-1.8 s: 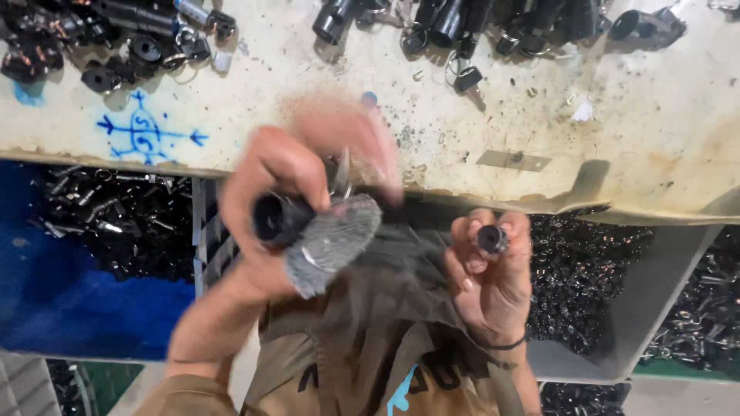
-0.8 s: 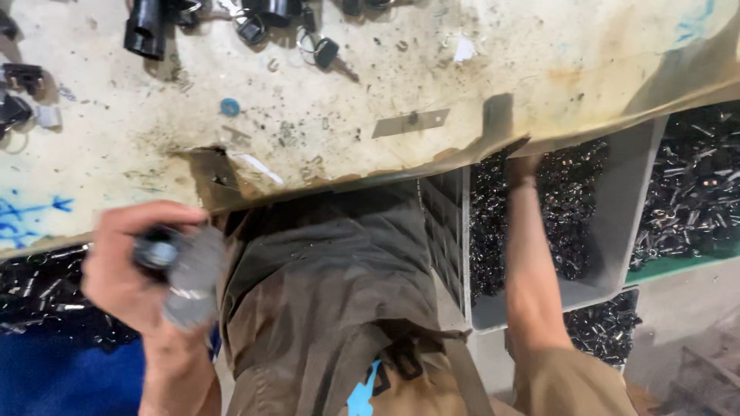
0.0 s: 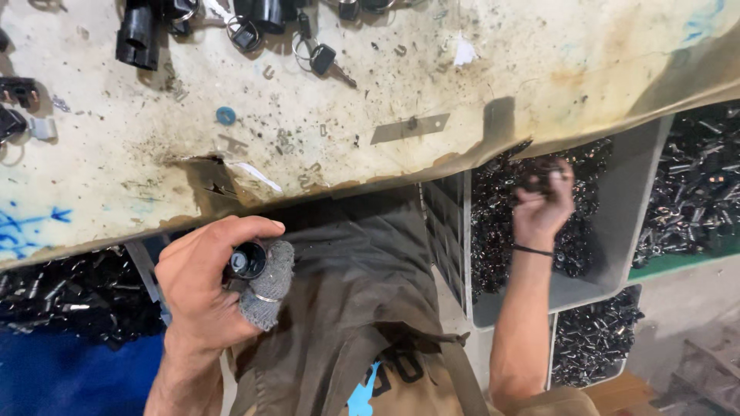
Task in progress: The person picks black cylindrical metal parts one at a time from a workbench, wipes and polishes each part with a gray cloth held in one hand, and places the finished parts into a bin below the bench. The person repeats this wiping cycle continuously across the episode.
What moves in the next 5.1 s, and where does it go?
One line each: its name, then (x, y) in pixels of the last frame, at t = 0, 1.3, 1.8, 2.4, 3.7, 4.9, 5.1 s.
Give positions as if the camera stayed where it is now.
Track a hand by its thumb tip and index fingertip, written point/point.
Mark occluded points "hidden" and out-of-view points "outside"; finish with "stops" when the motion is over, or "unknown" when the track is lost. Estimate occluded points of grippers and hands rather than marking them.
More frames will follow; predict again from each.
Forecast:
black cylindrical lock housing: (246, 261) (354, 266) hidden hidden hidden hidden hidden
black cylindrical lock housing: (139, 35) (139, 35) (139, 35) (139, 35) (323, 266) (13, 170) outside
handful of small black inserts: (539, 179) (404, 234) (401, 231) (398, 225) hidden (380, 231) (372, 205)
left hand: (280, 249)/(268, 223) (383, 285)/(354, 255) (366, 334)/(377, 226) (123, 151)/outside (317, 261)/(297, 236) (309, 221)/(288, 180) (61, 136)/outside
right hand: (552, 160)/(566, 137) (423, 227)/(408, 210) (379, 301)/(377, 283) (414, 194)/(378, 185) (387, 236)/(380, 222) (400, 187)/(389, 168) (381, 182)/(346, 147)

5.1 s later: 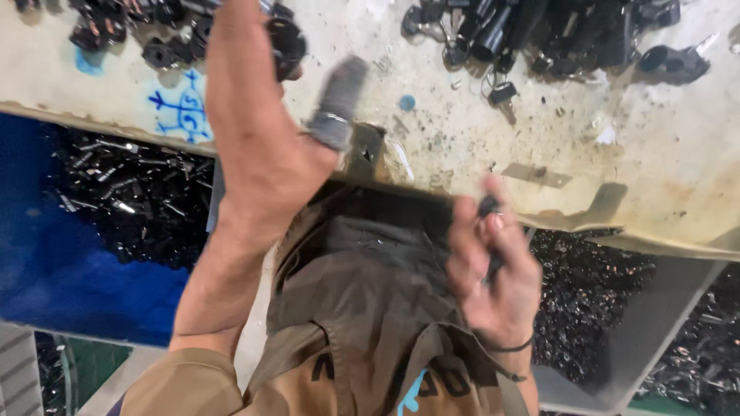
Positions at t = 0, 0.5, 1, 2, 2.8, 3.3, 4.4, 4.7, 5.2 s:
black cylindrical lock housing: hidden hidden hidden hidden hidden hidden (369, 168) (439, 238) hidden
handful of small black inserts: (491, 231) (504, 256) (502, 261) (499, 273) hidden hidden (508, 207) (509, 267) (492, 264)
left hand: (352, 79)/outside (429, 233)/(439, 187) (426, 334)/(505, 220) unknown
right hand: (510, 215)/(491, 175) (526, 261)/(512, 222) (451, 311)/(461, 286) (516, 277)/(512, 254) (478, 303)/(490, 291) (443, 278)/(436, 249) (529, 221)/(518, 188) (502, 261)/(529, 248) (457, 271)/(460, 250)

